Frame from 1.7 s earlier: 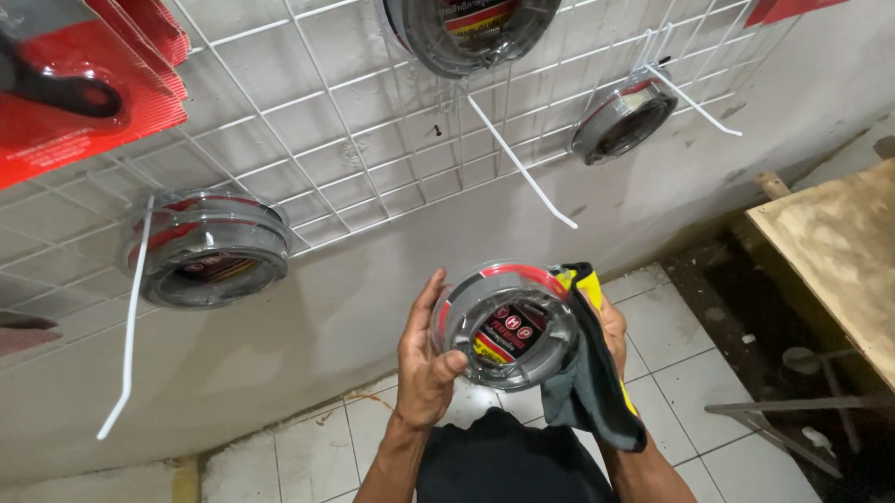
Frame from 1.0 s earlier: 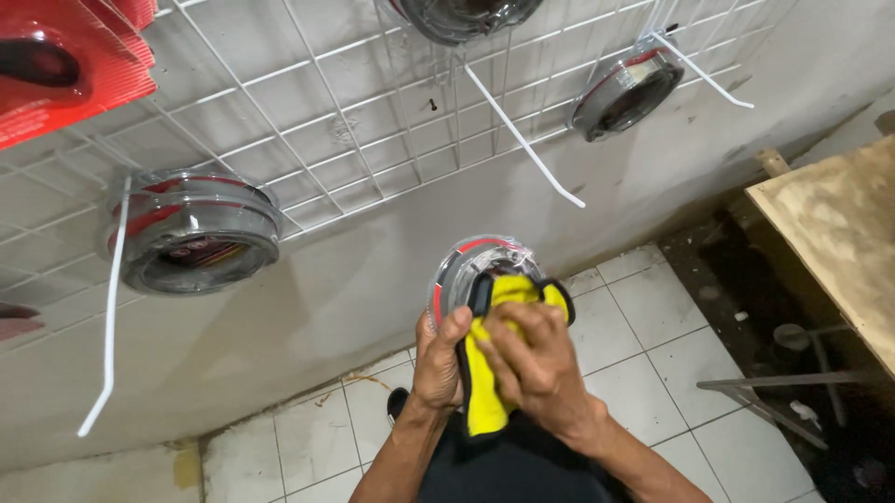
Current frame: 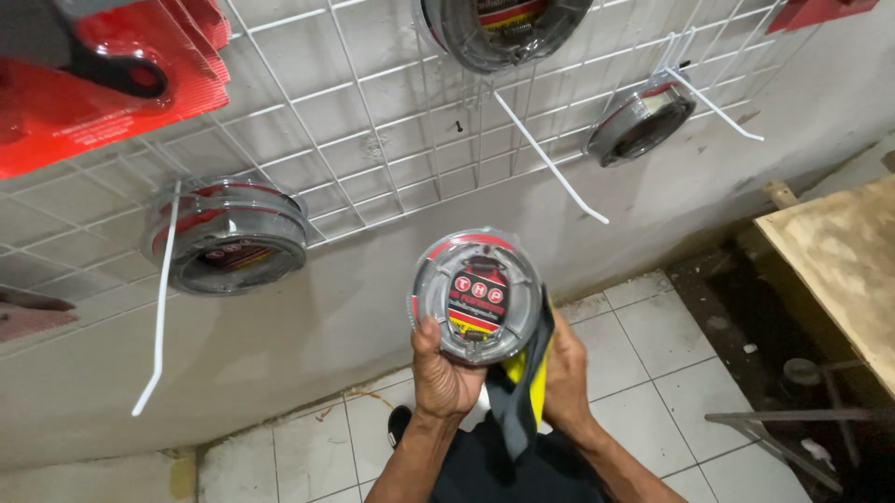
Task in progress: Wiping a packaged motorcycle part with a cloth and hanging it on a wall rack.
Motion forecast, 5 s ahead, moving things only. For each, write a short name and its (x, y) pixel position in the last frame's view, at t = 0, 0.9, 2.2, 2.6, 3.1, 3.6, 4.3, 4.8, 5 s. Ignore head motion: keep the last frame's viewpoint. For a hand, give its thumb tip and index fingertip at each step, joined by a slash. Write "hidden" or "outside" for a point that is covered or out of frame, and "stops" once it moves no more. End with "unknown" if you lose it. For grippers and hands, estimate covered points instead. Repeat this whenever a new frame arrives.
round packaged brake shoes: (477, 298) (493, 278) (447, 317) (436, 336) (435, 327) (448, 319) (457, 347) (438, 332) (417, 314)
yellow and grey cloth: (522, 377) (544, 369) (549, 323) (438, 351) (431, 384) (453, 356) (467, 299) (469, 289) (484, 300)
left hand: (433, 321)/(454, 281) (470, 327)/(456, 267) (415, 337)/(447, 296) (396, 354)/(430, 343) (359, 349)/(431, 320) (382, 342)/(447, 314) (384, 346)/(462, 309) (359, 335)/(432, 297) (341, 326)/(400, 281)
right hand: (529, 337)/(514, 314) (541, 319)/(526, 299) (599, 303)/(597, 293) (439, 388)/(426, 343) (434, 419)/(416, 376) (456, 387)/(436, 339) (454, 294)/(463, 284) (458, 282)/(464, 280) (484, 307)/(485, 295)

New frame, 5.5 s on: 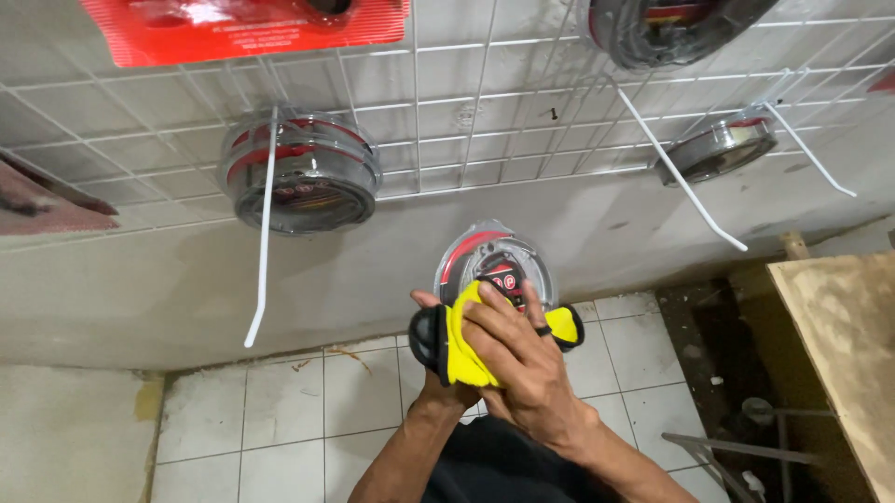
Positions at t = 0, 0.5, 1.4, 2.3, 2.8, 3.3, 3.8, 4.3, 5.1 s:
round packaged brake shoes: (494, 282) (470, 294) (555, 270) (640, 280) (692, 283) (734, 279) (763, 275) (764, 270) (741, 262)
yellow and grey cloth: (478, 335) (577, 294) (593, 366) (658, 377) (707, 380) (734, 377) (760, 373) (771, 365) (741, 350)
left hand: (405, 297)/(461, 261) (386, 306)/(450, 262) (479, 248)/(550, 234) (636, 214)/(636, 228) (702, 212)/(706, 211) (763, 207)/(764, 206) (795, 203)/(793, 201) (785, 200)/(783, 200) (775, 195)/(770, 194)
right hand: (476, 365)/(468, 325) (590, 290)/(587, 240) (594, 327)/(583, 300) (665, 339)/(655, 311) (713, 344)/(709, 315) (750, 338)/(746, 310) (782, 325)/(776, 311) (785, 315)/(778, 308) (758, 304)/(743, 299)

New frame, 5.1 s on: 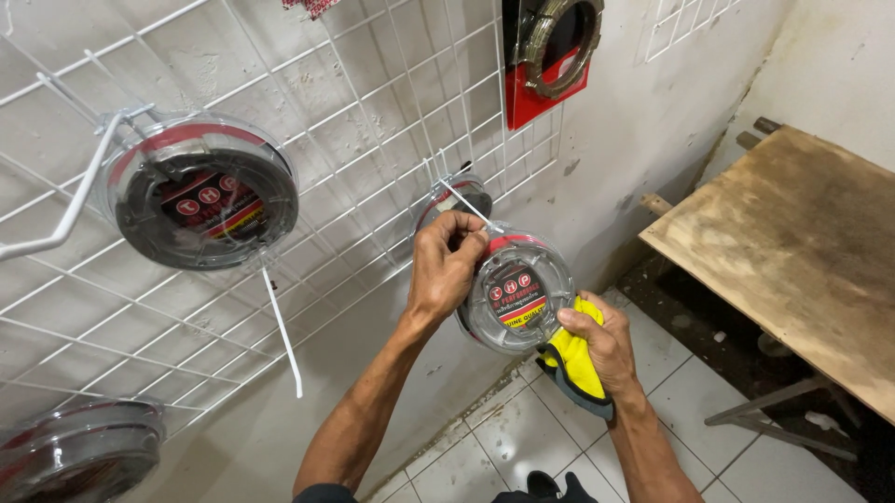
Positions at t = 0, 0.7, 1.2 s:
round packaged brake shoes: (515, 292) (484, 269) (471, 261)
yellow and grey cloth: (578, 358) (544, 320) (527, 310)
left hand: (483, 238)/(486, 235) (452, 222)/(454, 218) (438, 223)/(441, 218)
right hand: (560, 312)/(558, 308) (522, 286)/(522, 274) (508, 278)/(508, 259)

